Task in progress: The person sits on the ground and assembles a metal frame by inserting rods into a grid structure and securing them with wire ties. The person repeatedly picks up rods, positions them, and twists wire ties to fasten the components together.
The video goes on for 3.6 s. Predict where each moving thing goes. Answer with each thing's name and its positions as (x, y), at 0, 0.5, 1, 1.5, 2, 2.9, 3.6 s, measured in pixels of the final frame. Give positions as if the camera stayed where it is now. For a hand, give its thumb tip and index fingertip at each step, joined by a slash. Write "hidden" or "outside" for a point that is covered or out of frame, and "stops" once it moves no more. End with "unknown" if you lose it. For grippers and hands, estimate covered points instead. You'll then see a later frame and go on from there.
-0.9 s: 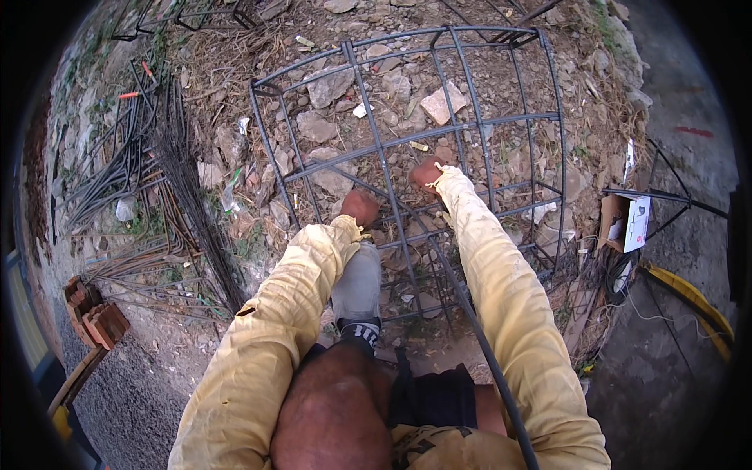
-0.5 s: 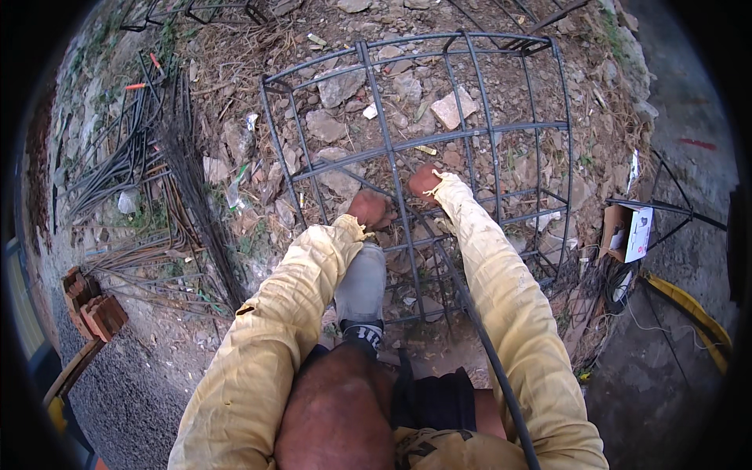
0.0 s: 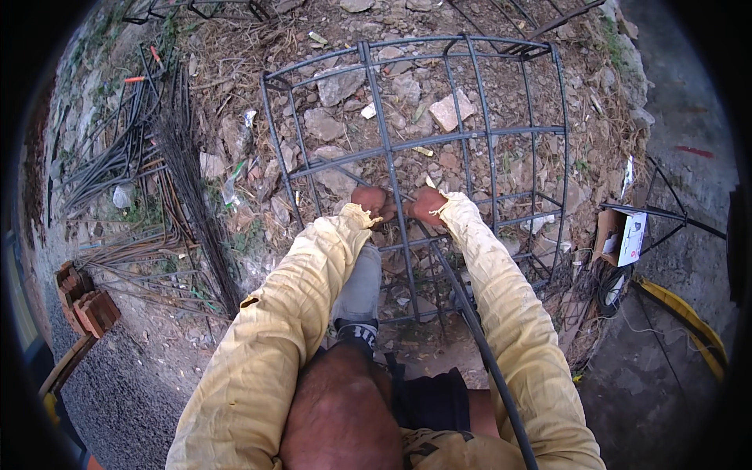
metal tying pliers: hidden (415, 210) (427, 161) (434, 176) (445, 205) (433, 215) (427, 216)
thin tie wire: (398, 202) (401, 199) (401, 195) (408, 192) (414, 203) (415, 209) (414, 210)
left hand: (384, 210)/(389, 202) (395, 210)/(399, 204) (402, 198)/(399, 195) (399, 187)/(391, 194) (406, 187)/(390, 199) (412, 195)/(394, 196) (411, 186)/(394, 198)
right hand: (405, 213)/(416, 209) (407, 203)/(403, 208) (424, 165)/(431, 157) (447, 192)/(444, 173) (466, 216)/(460, 205) (441, 227)/(438, 220) (447, 219)/(441, 207)

